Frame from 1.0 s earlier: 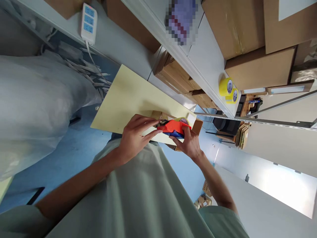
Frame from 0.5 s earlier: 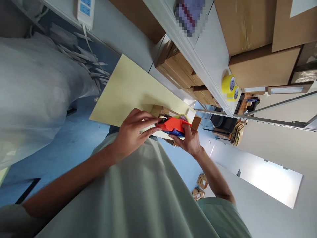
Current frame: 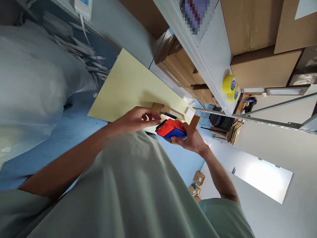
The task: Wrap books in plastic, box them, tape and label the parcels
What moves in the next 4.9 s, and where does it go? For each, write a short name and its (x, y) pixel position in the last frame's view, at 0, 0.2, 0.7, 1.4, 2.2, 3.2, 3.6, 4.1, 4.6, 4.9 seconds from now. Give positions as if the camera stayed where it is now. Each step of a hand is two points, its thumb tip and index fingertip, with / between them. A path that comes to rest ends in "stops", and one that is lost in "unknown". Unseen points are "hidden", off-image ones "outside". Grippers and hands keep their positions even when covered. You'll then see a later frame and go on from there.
orange and blue tape dispenser: (171, 130) (171, 130) (190, 129) (185, 120) (182, 125) (185, 124) (181, 123) (181, 123) (192, 126) (186, 124)
small cardboard box with white labels: (167, 112) (167, 112) (167, 112) (165, 113) (168, 116) (174, 118) (177, 119) (174, 118) stops
left hand: (163, 121)/(160, 121) (165, 121)/(160, 124) (152, 109)/(148, 112) (157, 108)/(155, 111) (161, 118)/(165, 113) (159, 118)/(160, 112) (166, 122)/(164, 108) (172, 117)/(161, 105) stops
right hand: (169, 138)/(175, 126) (169, 135)/(177, 132) (188, 129)/(196, 134) (183, 120)/(192, 125) (180, 127)/(190, 127) (183, 124)/(187, 126) (181, 122)/(182, 123) (182, 122)/(181, 122) (190, 126)/(192, 128) (185, 124)/(186, 125)

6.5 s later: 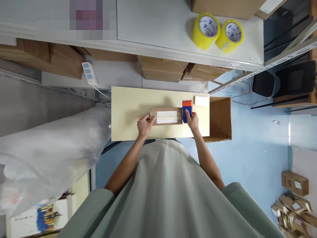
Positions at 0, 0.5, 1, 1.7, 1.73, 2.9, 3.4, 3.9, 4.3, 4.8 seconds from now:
orange and blue tape dispenser: (187, 110) hidden hidden (177, 132) (178, 133) (186, 131) (174, 120) (175, 120) (174, 120) (172, 126)
small cardboard box with white labels: (166, 116) (145, 112) (143, 111) (143, 111) (143, 111) (143, 111) (143, 111) (143, 111) (144, 110) (149, 110)
left hand: (154, 117)/(153, 116) (131, 121)/(130, 117) (133, 124)/(129, 117) (168, 133)/(169, 128) (169, 134)/(170, 129) (164, 135)/(162, 136) (152, 122)/(151, 123) unknown

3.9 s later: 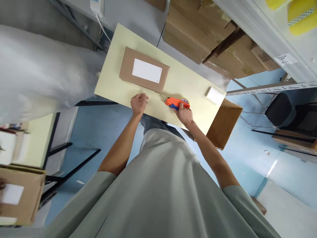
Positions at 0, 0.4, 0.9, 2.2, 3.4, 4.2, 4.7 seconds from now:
orange and blue tape dispenser: (177, 104) (174, 104) (166, 108) (183, 109) (152, 105) (168, 103) (158, 110)
small cardboard box with white labels: (144, 70) (147, 73) (153, 76) (160, 77) (156, 88) (153, 89) (151, 91)
right hand: (172, 106)/(179, 103) (171, 107)/(176, 105) (166, 114)/(171, 108) (186, 114)/(188, 109) (160, 111)/(155, 108) (178, 110)/(174, 105) (169, 116)/(164, 113)

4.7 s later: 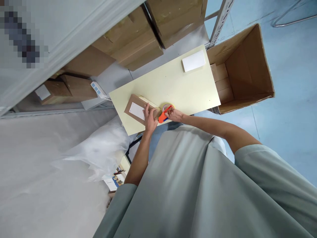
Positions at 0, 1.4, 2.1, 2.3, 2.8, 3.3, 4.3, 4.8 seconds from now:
orange and blue tape dispenser: (165, 114) (166, 107) (83, 30) outside (44, 3) (43, 0) stops
small cardboard box with white labels: (142, 110) (139, 110) (128, 118) (128, 118) (128, 118) (140, 112) (146, 108) (149, 108)
left hand: (156, 118)/(158, 110) (154, 121)/(158, 112) (75, 72)/(79, 70) (3, 43)/(7, 41) (70, 79)/(73, 80) (131, 98)/(136, 95) (136, 110)/(138, 111) (144, 108)/(141, 114)
right hand: (170, 114)/(167, 114) (164, 109)/(168, 105) (80, 52)/(82, 32) (22, 7)/outside (41, 15)/outside (160, 111)/(161, 115) (159, 101)/(164, 104) (155, 103)/(164, 108)

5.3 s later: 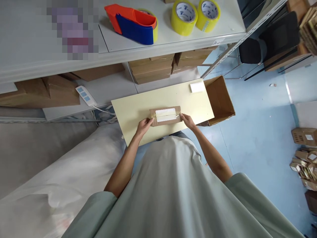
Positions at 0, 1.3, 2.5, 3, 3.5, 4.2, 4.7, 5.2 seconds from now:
small cardboard box with white labels: (165, 116) (175, 106) stops
white shipping label: hidden (197, 85) (198, 84) (198, 82) (189, 84) (185, 87) (181, 85) (193, 90)
left hand: (156, 117)/(154, 122) (179, 102)/(177, 98) (191, 88)/(190, 88) (191, 82)/(190, 86) (182, 81)/(179, 86) (178, 85)/(177, 88) (175, 84)/(174, 88) (188, 88)/(183, 96)
right hand: (180, 113)/(181, 120) (199, 97)/(196, 98) (202, 85)/(200, 86) (201, 82)/(198, 87) (191, 81)/(192, 88) (187, 84)/(191, 88) (187, 84)/(191, 88) (193, 83)/(193, 92)

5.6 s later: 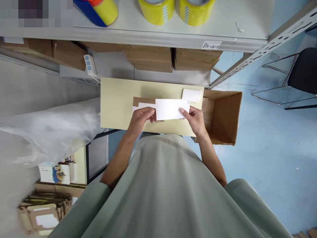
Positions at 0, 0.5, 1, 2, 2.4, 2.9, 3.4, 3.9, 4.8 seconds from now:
white shipping label: (172, 109) (178, 108) (178, 107) (160, 117) (140, 117) (112, 113) (85, 108) (98, 110) (135, 114)
white label backing paper: hidden hidden hidden hidden (133, 114) (77, 100) (17, 87) hidden hidden
left hand: (155, 110)/(156, 117) (161, 119)/(158, 123) (163, 119)/(159, 122) (160, 128)/(159, 130) (125, 118)/(127, 119) (73, 106)/(72, 107) (41, 89)/(30, 88) (71, 91)/(79, 97) (124, 116)/(124, 116)
right hand: (179, 108)/(179, 113) (186, 107)/(187, 114) (185, 105)/(187, 112) (163, 125)/(164, 129) (147, 118)/(154, 123) (109, 111)/(124, 116) (80, 108)/(99, 114) (92, 108)/(112, 113) (143, 117)/(147, 119)

